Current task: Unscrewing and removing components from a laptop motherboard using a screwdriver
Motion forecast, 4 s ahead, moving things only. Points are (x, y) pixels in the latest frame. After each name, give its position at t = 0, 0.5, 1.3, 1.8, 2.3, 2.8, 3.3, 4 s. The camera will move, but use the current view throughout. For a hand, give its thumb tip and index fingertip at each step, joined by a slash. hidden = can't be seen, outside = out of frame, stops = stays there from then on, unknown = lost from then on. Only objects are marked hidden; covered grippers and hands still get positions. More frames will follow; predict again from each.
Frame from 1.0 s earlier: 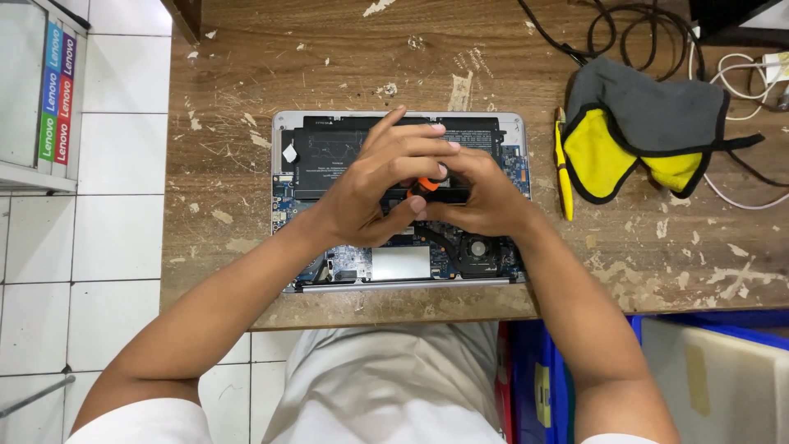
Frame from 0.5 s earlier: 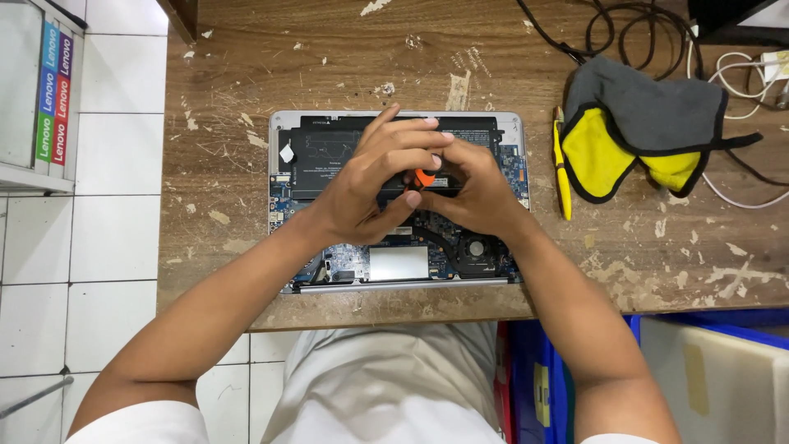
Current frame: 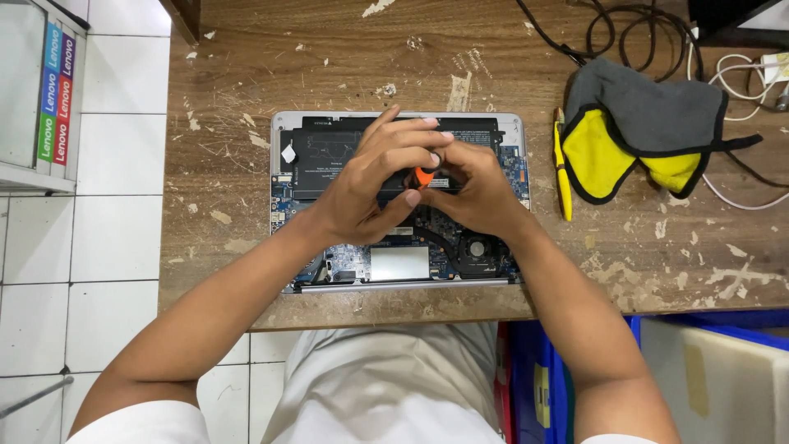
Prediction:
right hand: (418, 193)/(417, 168) (419, 197)/(407, 172) (410, 200)/(404, 182) (415, 199)/(402, 185) (412, 206)/(402, 181) (419, 202)/(410, 173) (412, 201)/(407, 172) (412, 205)/(393, 179)

